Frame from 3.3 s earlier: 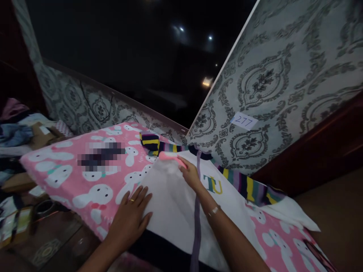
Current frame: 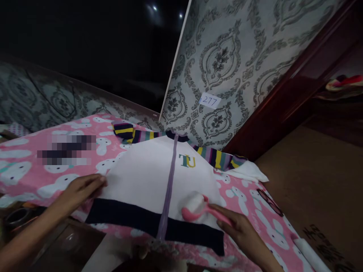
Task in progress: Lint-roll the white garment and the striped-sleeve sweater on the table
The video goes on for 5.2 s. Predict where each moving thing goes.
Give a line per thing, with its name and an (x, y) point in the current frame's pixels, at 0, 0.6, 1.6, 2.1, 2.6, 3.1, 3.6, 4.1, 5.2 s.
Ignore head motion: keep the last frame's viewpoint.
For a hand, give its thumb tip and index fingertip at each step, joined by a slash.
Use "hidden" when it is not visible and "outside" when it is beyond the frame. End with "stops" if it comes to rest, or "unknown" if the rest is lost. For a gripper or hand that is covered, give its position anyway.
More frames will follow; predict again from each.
pink lint roller: (201, 208) (171, 149) (210, 195) (182, 144) (185, 148) (226, 216) (199, 162) (225, 206) (201, 191)
left hand: (100, 182)/(102, 186) (148, 158)/(147, 150) (150, 156)/(148, 149) (148, 156)/(146, 149) (148, 156)/(147, 148) (150, 155)/(148, 148) (151, 155)/(148, 148) (152, 154)/(149, 148) (149, 167)/(149, 158)
right hand: (216, 220)/(207, 204) (177, 154)/(174, 148) (222, 210)/(217, 195) (187, 149)/(186, 144) (191, 152)/(188, 147) (244, 236)/(233, 218) (205, 171)/(203, 163) (243, 227)/(234, 209) (214, 204)/(206, 189)

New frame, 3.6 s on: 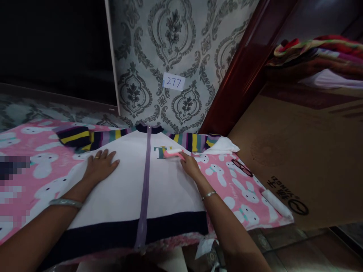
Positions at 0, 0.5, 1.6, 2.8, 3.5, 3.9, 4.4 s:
pink lint roller: (174, 153) (204, 189) (178, 184) (186, 163) (174, 193) (172, 193) (143, 209)
left hand: (118, 160)/(114, 153) (119, 159)/(115, 152) (117, 175)/(117, 164) (116, 175)/(116, 163) (105, 190)/(110, 176) (86, 202)/(92, 184) (60, 200)/(64, 193)
right hand: (182, 161)/(178, 152) (221, 204)/(212, 189) (192, 192)/(183, 180) (196, 172)/(190, 161) (189, 204)/(178, 191) (187, 201)/(177, 190) (162, 213)/(149, 205)

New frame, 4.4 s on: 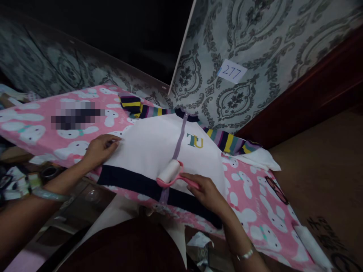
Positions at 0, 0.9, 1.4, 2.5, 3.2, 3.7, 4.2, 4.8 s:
pink lint roller: (174, 175) (142, 158) (151, 170) (168, 152) (196, 180) (166, 186) (216, 204) (232, 227)
left hand: (120, 142)/(120, 139) (100, 163)/(87, 177) (106, 177)/(105, 182) (103, 176)/(99, 181) (105, 169)/(103, 176) (117, 181)/(117, 183) unknown
right hand: (189, 185)/(179, 174) (156, 165)/(145, 156) (167, 177)/(157, 167) (180, 159)/(172, 149) (210, 193)/(202, 180) (182, 199)/(174, 185) (234, 225)/(225, 205) (257, 255)/(242, 227)

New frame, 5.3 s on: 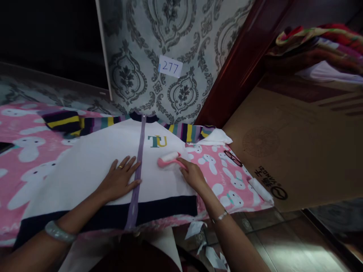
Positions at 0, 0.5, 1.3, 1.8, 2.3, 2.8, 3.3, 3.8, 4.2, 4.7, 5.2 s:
pink lint roller: (171, 159) (198, 193) (149, 159) (160, 153) (147, 140) (187, 191) (182, 159) (197, 186) (195, 208) (164, 161) (146, 159)
left hand: (140, 180)/(140, 164) (139, 180)/(140, 164) (126, 172)/(127, 162) (127, 173)/(132, 164) (125, 172)/(131, 163) (127, 171)/(131, 162) (128, 171)/(131, 162) (129, 171)/(132, 162) (129, 171)/(132, 162) (127, 173)/(132, 163) (142, 163)/(143, 160)
right hand: (182, 169)/(176, 159) (212, 206)/(204, 192) (160, 169)/(154, 158) (170, 162)/(165, 152) (155, 149)/(151, 140) (201, 204)/(193, 188) (191, 172)/(188, 160) (210, 208)/(204, 191) (213, 229)/(204, 210) (175, 171)/(169, 159) (145, 173)/(144, 160)

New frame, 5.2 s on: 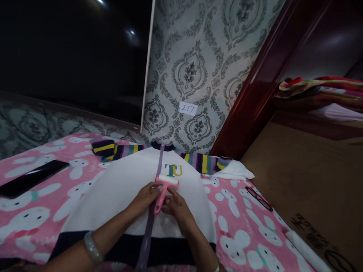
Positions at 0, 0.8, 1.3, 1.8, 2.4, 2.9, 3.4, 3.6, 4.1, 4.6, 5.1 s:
pink lint roller: (166, 186) (146, 154) (143, 155) (111, 179) (116, 197) (120, 200) (84, 236) (150, 196) (179, 158) (163, 174) (188, 173)
left hand: (163, 189)/(162, 187) (141, 160)/(143, 155) (137, 160)/(139, 155) (122, 167)/(124, 159) (98, 210)/(113, 196) (99, 216)/(112, 200) (46, 254)/(75, 230) (133, 204)/(144, 192) (177, 160)/(177, 156) (153, 179)/(159, 173) (182, 176)/(186, 173)
right hand: (165, 200)/(164, 187) (194, 204)/(191, 194) (194, 203)/(191, 194) (195, 204)/(191, 195) (196, 204)/(192, 195) (196, 204)/(193, 195) (196, 203)/(192, 194) (197, 202)/(193, 194) (197, 201)/(192, 192) (201, 199)/(199, 188) (207, 198)/(202, 190)

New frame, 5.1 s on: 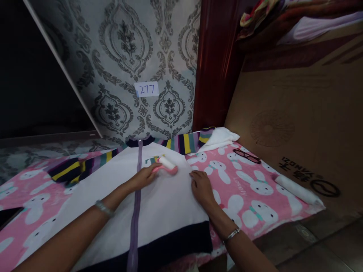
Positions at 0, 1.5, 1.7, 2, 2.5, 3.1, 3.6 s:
pink lint roller: (165, 165) (149, 205) (119, 233) (186, 199) (136, 230) (171, 188) (160, 151)
left hand: (159, 171)/(165, 165) (132, 219)/(144, 204) (92, 250)/(113, 231) (174, 207)/(184, 197) (116, 240)/(134, 224) (157, 202)/(167, 186) (155, 156)/(156, 150)
right hand: (194, 181)/(188, 174) (211, 168)/(207, 163) (210, 168)/(206, 163) (218, 167)/(213, 164) (221, 166)/(217, 164) (216, 169)/(213, 166) (189, 183)/(185, 180)

